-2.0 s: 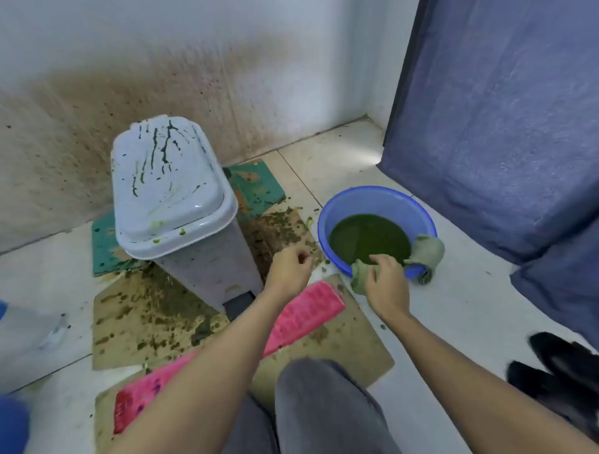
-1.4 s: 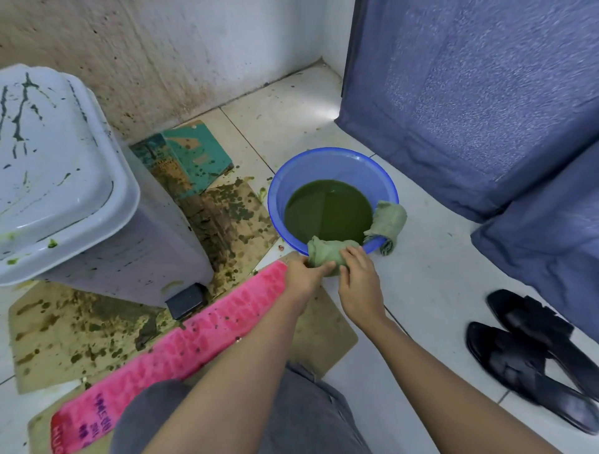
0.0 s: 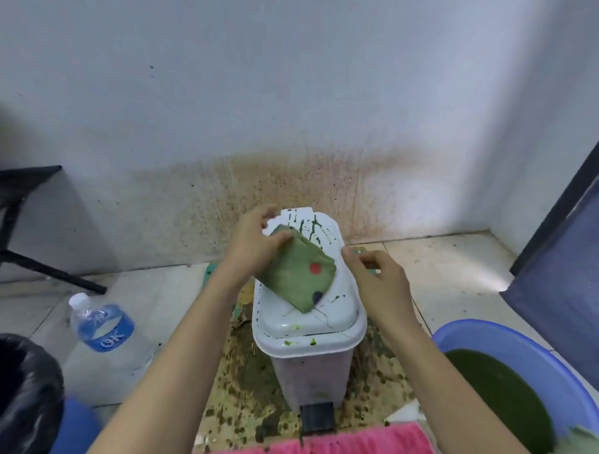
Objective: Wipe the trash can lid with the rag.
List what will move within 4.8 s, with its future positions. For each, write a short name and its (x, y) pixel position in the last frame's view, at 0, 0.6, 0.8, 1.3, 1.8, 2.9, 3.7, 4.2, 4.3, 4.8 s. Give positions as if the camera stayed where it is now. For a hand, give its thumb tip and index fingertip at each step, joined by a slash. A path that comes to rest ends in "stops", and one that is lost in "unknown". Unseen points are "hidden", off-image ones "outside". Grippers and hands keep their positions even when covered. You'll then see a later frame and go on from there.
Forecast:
green rag with red and dark dots: (298, 270) (304, 242) (306, 284) (299, 226) (298, 300) (305, 212) (321, 226) (288, 258) (299, 236) (307, 309)
left hand: (291, 231)/(283, 214) (310, 233)/(292, 214) (312, 286)/(313, 254) (316, 224)/(302, 210) (312, 301)/(306, 271) (309, 207)/(302, 197) (326, 220)/(322, 206) (286, 247)/(284, 232) (299, 225)/(289, 214) (307, 296)/(307, 267)
right hand: (344, 248)/(349, 259) (339, 264)/(340, 246) (342, 262)/(341, 246) (342, 263)/(343, 245) (342, 263)/(342, 247) (348, 263)/(351, 251) (357, 261)/(339, 269) (350, 264)/(348, 255) (354, 260)/(342, 258) (366, 260)/(345, 257)

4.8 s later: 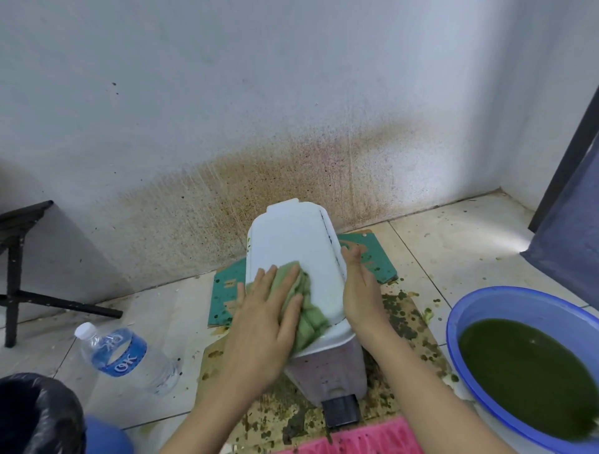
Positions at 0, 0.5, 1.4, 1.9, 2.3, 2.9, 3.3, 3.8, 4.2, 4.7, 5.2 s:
green rag with red and dark dots: (301, 307) (331, 258) (276, 317) (312, 229) (323, 245) (322, 206) (352, 282) (337, 225) (344, 268) (300, 278) (275, 277)
white pedal trash can with lid: (309, 309) (309, 309) (323, 305) (350, 295) (347, 294) (360, 292) (354, 291) (359, 291) (372, 292) (369, 288) (350, 292)
left hand: (298, 294)/(297, 262) (337, 253)/(338, 230) (268, 298)/(254, 274) (306, 219)/(295, 205) (319, 236)/(299, 219) (315, 205)/(318, 205) (335, 270)/(317, 247) (327, 221)/(313, 209) (330, 260)/(337, 252) (283, 270)/(299, 255) (257, 264)/(271, 256)
right hand: (357, 244)/(340, 245) (375, 246)/(351, 245) (280, 259)/(297, 232) (331, 244)/(338, 219) (338, 238)/(341, 214) (347, 235)/(348, 213) (352, 226)/(354, 213) (349, 224)/(360, 211) (358, 240)/(384, 206) (349, 237)/(375, 204) (322, 240)/(327, 212)

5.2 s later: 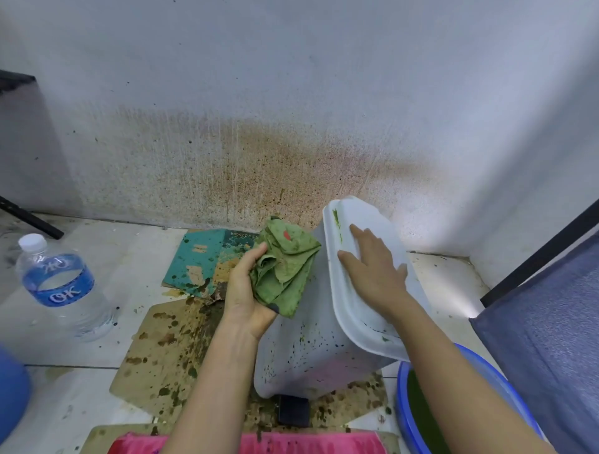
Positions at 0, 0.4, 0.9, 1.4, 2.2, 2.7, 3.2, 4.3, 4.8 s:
green rag with red and dark dots: (284, 265) (231, 257) (192, 288) (215, 292) (186, 307) (170, 289) (229, 280) (336, 261) (276, 302)
white pedal trash can with lid: (342, 304) (308, 301) (288, 320) (288, 320) (288, 320) (296, 307) (322, 308) (349, 304) (343, 302)
left hand: (270, 245)/(286, 243) (214, 245)/(236, 236) (171, 278)/(205, 262) (187, 309)/(196, 299) (148, 313)/(199, 275) (174, 284)/(176, 280) (233, 273)/(227, 266) (353, 254)/(339, 237) (280, 300)/(275, 298)
right hand: (342, 247)/(352, 222) (265, 237)/(274, 225) (206, 265)/(209, 245) (262, 235)/(250, 234) (197, 267)/(210, 272) (221, 245)/(252, 223) (316, 238)/(350, 214) (359, 243)/(381, 216) (346, 241)/(369, 214)

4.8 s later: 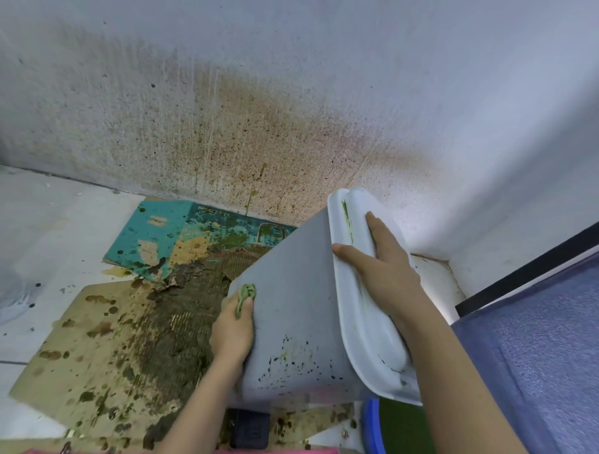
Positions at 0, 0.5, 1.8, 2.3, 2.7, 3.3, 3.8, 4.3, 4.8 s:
green rag with red and dark dots: (242, 299) (249, 279) (338, 309) (246, 358) (334, 289) (342, 302) (289, 253) (289, 341) (262, 348)
white pedal trash can with lid: (323, 309) (328, 313) (335, 312) (331, 310) (333, 310) (334, 308) (338, 311) (339, 313) (320, 309)
left hand: (247, 297)/(242, 292) (258, 276)/(252, 267) (362, 312)/(350, 279) (252, 357)/(240, 346) (351, 290)/(343, 264) (362, 312)/(360, 279) (297, 250)/(295, 241) (302, 353)/(296, 321) (268, 357)/(257, 333)
right hand: (339, 239)/(370, 208) (356, 248)/(384, 215) (369, 256)/(395, 225) (365, 255)/(393, 221) (366, 256)/(393, 224) (371, 256)/(393, 224) (381, 260)/(401, 228) (383, 262)/(403, 230) (348, 248)/(375, 217)

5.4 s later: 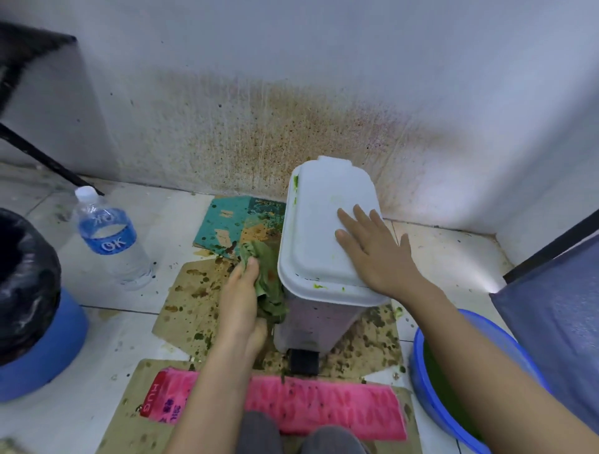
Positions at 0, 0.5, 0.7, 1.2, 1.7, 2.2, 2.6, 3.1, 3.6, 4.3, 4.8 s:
green rag with red and dark dots: (265, 279) (330, 200) (339, 169) (370, 212) (418, 175) (358, 238) (375, 206) (319, 239) (296, 166) (293, 212) (291, 268)
white pedal trash can with lid: (328, 257) (328, 264) (328, 264) (328, 264) (328, 264) (328, 264) (328, 264) (289, 251) (274, 251) (273, 256) (284, 259)
left hand: (256, 258)/(259, 251) (340, 209)/(337, 190) (354, 174)/(351, 168) (398, 231)/(400, 215) (330, 160)/(340, 161) (336, 186)/(344, 179) (350, 206)/(345, 185) (311, 181)/(298, 171) (287, 178)/(281, 160) (293, 181)/(271, 159) (296, 187)/(272, 153)
right hand: (340, 231)/(341, 208) (381, 221)/(384, 208) (391, 217)/(391, 210) (416, 211)/(385, 221) (454, 146)/(453, 154) (362, 219)/(373, 203) (379, 199)/(377, 189) (321, 232)/(329, 204) (303, 160)/(306, 147) (298, 204)/(298, 189) (292, 268)/(295, 241)

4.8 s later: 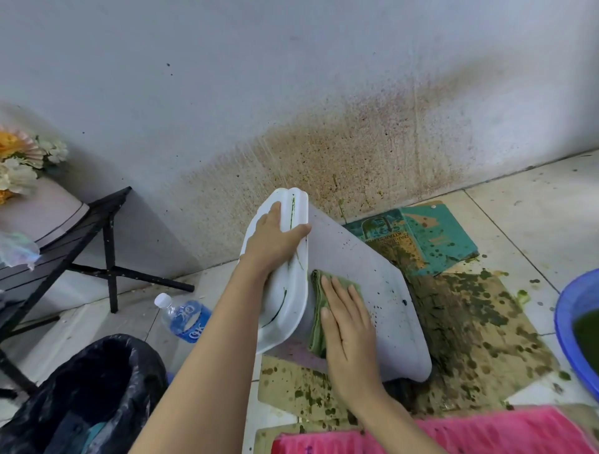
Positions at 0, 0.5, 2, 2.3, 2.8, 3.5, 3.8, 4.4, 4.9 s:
green rag with red and dark dots: (327, 309) (321, 225) (326, 242) (386, 283) (322, 311) (334, 307) (395, 304) (346, 323) (328, 269)
white pedal trash can with lid: (332, 295) (320, 292) (322, 293) (329, 295) (329, 299) (323, 302) (322, 299) (333, 296) (336, 294)
left hand: (307, 221)/(276, 200) (299, 219)/(269, 199) (288, 241)/(270, 208) (297, 240)/(278, 207) (294, 241)/(271, 211) (287, 242)/(272, 214) (288, 242)/(276, 215) (292, 225)/(273, 206) (290, 214)/(277, 198)
right hand: (326, 309)/(320, 278) (324, 216)/(324, 203) (325, 242)/(324, 225) (387, 286)/(387, 271) (313, 334)/(310, 302) (326, 318)/(321, 294) (397, 308)/(396, 293) (340, 348)/(332, 315) (325, 279)/(316, 254)

